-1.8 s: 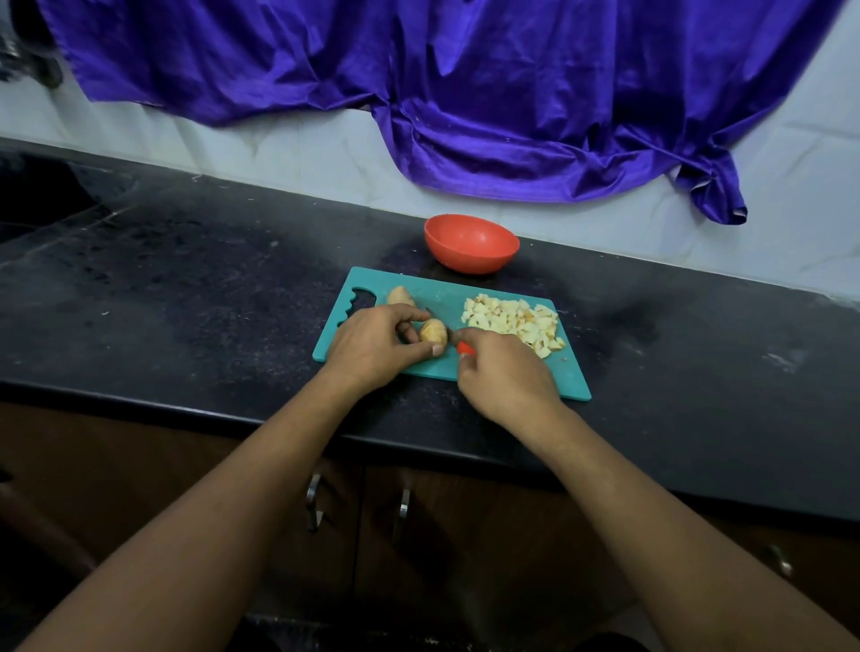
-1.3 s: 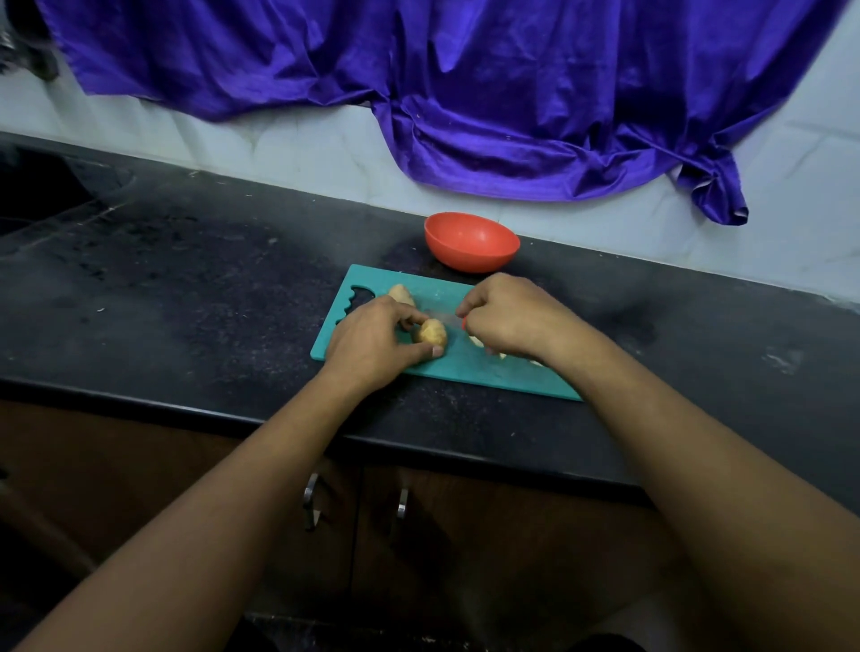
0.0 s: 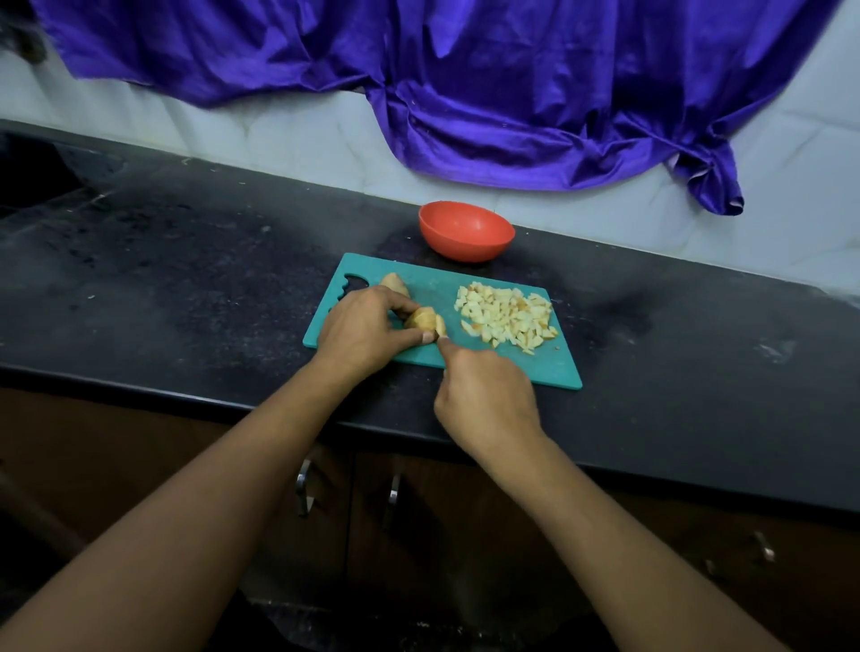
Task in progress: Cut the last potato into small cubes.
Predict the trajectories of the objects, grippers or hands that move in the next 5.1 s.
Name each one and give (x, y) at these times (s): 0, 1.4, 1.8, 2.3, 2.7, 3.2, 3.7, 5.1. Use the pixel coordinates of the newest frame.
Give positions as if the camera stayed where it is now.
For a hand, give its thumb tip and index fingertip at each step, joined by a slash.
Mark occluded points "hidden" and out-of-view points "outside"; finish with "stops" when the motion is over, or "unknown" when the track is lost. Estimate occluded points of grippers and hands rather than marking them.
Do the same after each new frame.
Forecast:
small knife with orange handle: (442, 336) (428, 336) (452, 322) (440, 327) (431, 331) (421, 335) (450, 328) (455, 341)
left hand: (432, 332)/(421, 306) (426, 329)/(420, 306) (427, 334)/(420, 309) (420, 332)/(417, 312) (411, 327)/(417, 313) (419, 328)/(416, 308) stops
right hand: (443, 368)/(436, 322) (429, 360)/(428, 323) (453, 334)/(442, 314) (429, 313)/(439, 317) (418, 339)/(421, 329) (421, 363)/(428, 314) (459, 340)/(448, 314) (458, 345)/(453, 315)

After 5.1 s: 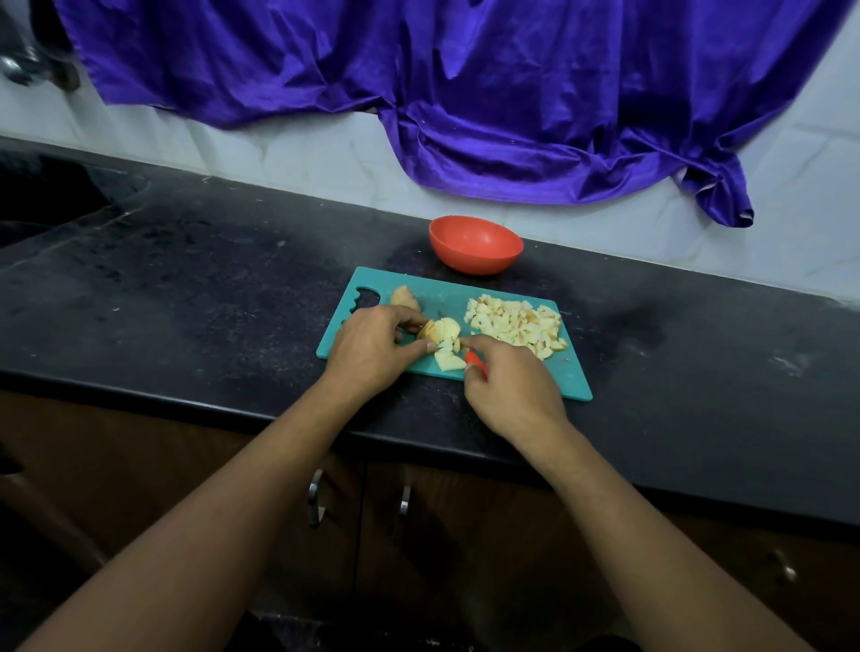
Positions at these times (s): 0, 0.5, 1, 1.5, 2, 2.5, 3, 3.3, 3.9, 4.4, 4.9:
small knife with orange handle: (465, 352) (481, 340) (474, 342) (474, 345) (491, 335) (475, 352) (469, 360) (476, 349) (471, 365) (465, 365) (511, 352)
round potato piece: (438, 335) (445, 339) (447, 338) (450, 339) (448, 328) (449, 342) (451, 342) (452, 343) (452, 340) (450, 330) (458, 320)
left hand: (433, 341)/(426, 314) (454, 357)/(445, 337) (453, 357)/(443, 342) (447, 344)/(444, 329) (452, 330)/(441, 317) (447, 339)/(443, 323) (447, 337)/(445, 324) (446, 340)/(441, 330) (447, 337)/(443, 331) (418, 335)/(427, 331) (434, 315)/(443, 309)
right hand: (468, 356)/(463, 326) (488, 350)/(482, 325) (482, 351)/(476, 326) (478, 346)/(467, 331) (498, 344)/(489, 319) (486, 362)/(472, 331) (479, 382)/(467, 342) (487, 359)/(473, 326) (481, 372)/(467, 345) (486, 383)/(467, 350) (531, 369)/(514, 337)

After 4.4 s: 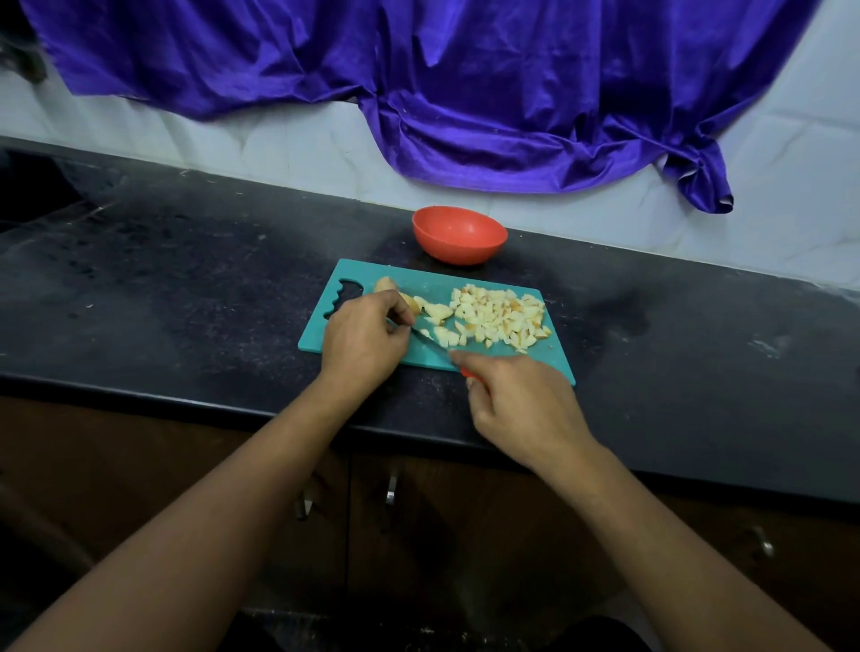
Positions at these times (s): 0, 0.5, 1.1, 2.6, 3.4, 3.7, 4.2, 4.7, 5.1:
small knife with orange handle: (447, 354) (494, 340) (499, 341) (464, 342) (459, 341) (453, 336) (435, 340) (450, 337) (440, 338)
round potato piece: (433, 320) (440, 309) (439, 317) (419, 335) stops
left hand: (401, 325)/(410, 321) (417, 305)/(426, 299) (437, 316)/(436, 308) (412, 340)/(420, 317) (417, 340)/(422, 319) (431, 337)/(430, 320) (424, 333)/(421, 319) stops
right hand: (469, 371)/(450, 339) (513, 356)/(497, 326) (515, 354)/(501, 324) (477, 351)/(469, 322) (469, 351)/(460, 322) (462, 345)/(447, 318) (436, 367)/(436, 332) (459, 343)/(444, 315) (445, 347)/(437, 321)

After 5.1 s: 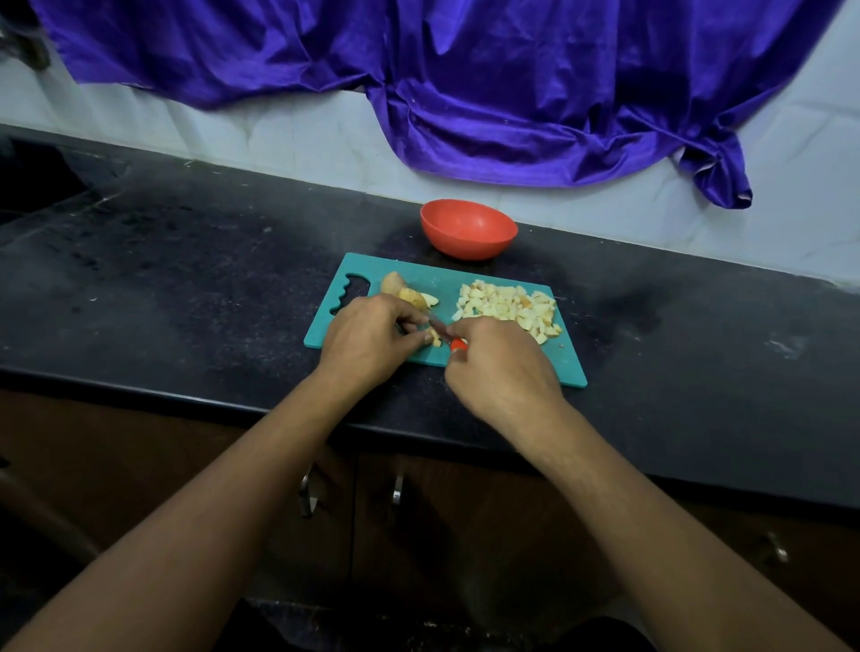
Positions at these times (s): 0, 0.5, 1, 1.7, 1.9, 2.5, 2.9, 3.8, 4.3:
small knife with orange handle: (449, 336) (449, 350) (497, 331) (503, 330) (487, 335) (430, 339) (440, 345) stops
round potato piece: (430, 335) (433, 338) (462, 335) (453, 331) (429, 330) (415, 333) (417, 334) (415, 337) (416, 302)
left hand: (429, 333)/(428, 318) (433, 333)/(431, 323) (463, 324)/(465, 306) (453, 317)/(451, 315) (424, 331)/(418, 327) (415, 327)/(413, 322) (416, 331)/(416, 321) (407, 336)/(404, 334) (385, 334)/(395, 324)
right hand: (455, 346)/(446, 318) (454, 364)/(445, 325) (505, 350)/(499, 315) (509, 345)/(505, 315) (495, 350)/(490, 318) (437, 349)/(427, 321) (447, 350)/(434, 327) (436, 358)/(424, 327) (454, 372)/(432, 334)

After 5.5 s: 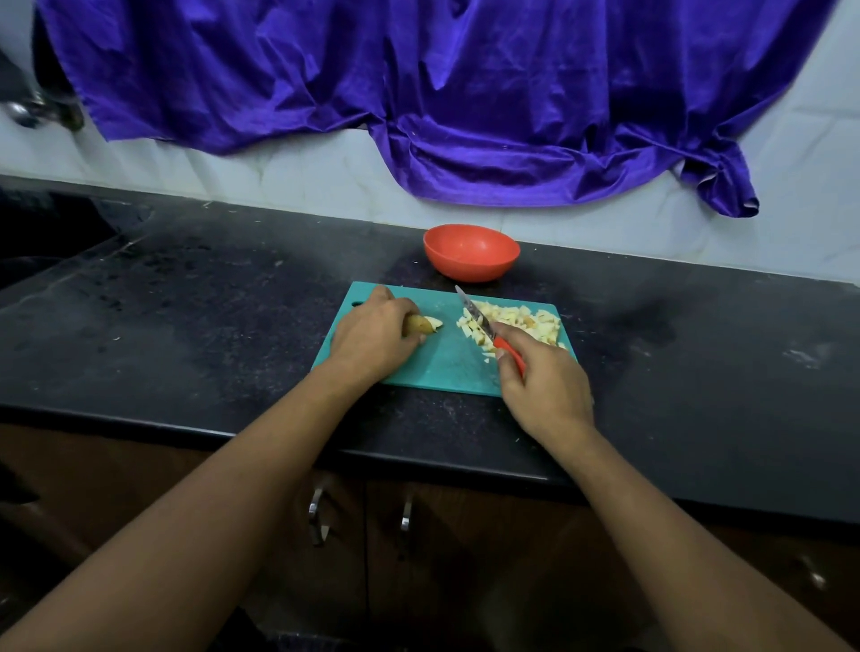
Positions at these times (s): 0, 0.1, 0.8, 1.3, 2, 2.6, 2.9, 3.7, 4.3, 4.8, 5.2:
small knife with orange handle: (490, 332) (491, 334) (488, 335) (488, 336) (487, 337) (488, 337) (488, 336) (488, 337) (461, 368) (477, 365) (460, 376)
round potato piece: (419, 324) (423, 330) (437, 350) (442, 356) (448, 357) (452, 360) (449, 350) (447, 361) stops
left hand: (424, 332)/(414, 308) (429, 336)/(419, 319) (439, 350)/(434, 349) (439, 351)/(445, 342) (437, 360)/(447, 341) (461, 359)/(452, 347) (453, 351)/(458, 335) (444, 360)/(451, 353) (439, 362)/(446, 360) stops
right hand: (505, 346)/(496, 315) (505, 347)/(497, 315) (502, 348)/(493, 317) (500, 350)/(490, 320) (500, 349)/(490, 319) (499, 349)/(490, 318) (500, 350)/(491, 318) (499, 350)/(490, 319) (470, 372)/(459, 345) (488, 375)/(473, 348) (466, 381)/(456, 345)

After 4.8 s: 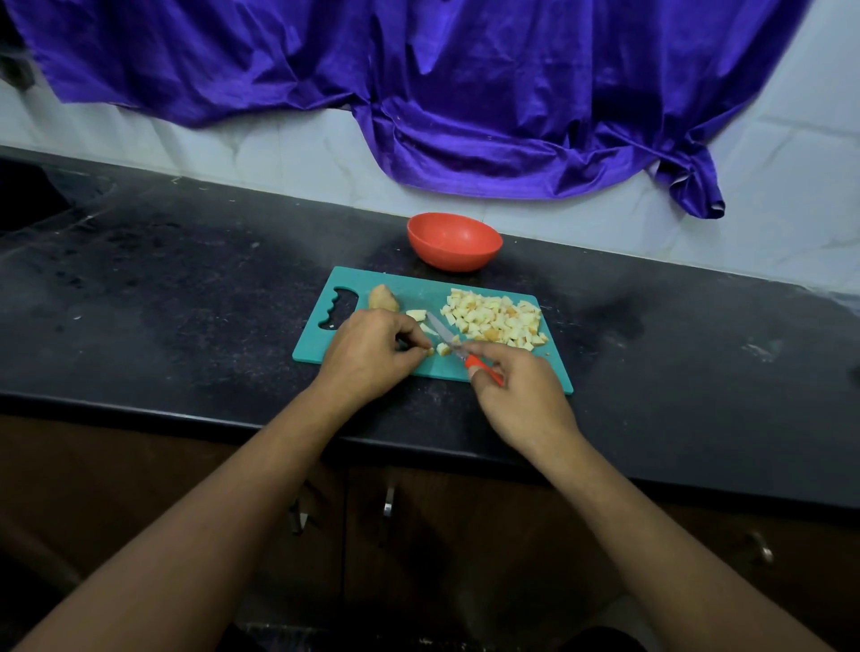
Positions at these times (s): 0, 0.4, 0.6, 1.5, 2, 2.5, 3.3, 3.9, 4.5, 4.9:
small knife with orange handle: (462, 352) (446, 362) (440, 359) (483, 346) (478, 335) (475, 344) (457, 346) (447, 346) (478, 335) (479, 340)
round potato piece: (437, 350) (433, 348) (435, 351) (418, 315) (420, 316) (451, 340) (445, 342) (438, 335) (424, 314) (430, 343)
left hand: (423, 349)/(429, 344) (420, 348)/(428, 345) (421, 350)/(426, 347) (413, 341)/(419, 337) (415, 331)/(420, 324) (441, 334)/(441, 332) (435, 336)/(437, 335) (414, 329)/(420, 315) (417, 305)/(429, 297) (431, 339)/(432, 330)
right hand: (474, 362)/(459, 335) (453, 367)/(442, 331) (451, 382)/(438, 340) (495, 357)/(483, 328) (487, 348)/(479, 315) (482, 353)/(474, 321) (473, 362)/(456, 331) (469, 367)/(450, 336) (490, 349)/(481, 317) (487, 349)/(478, 319)

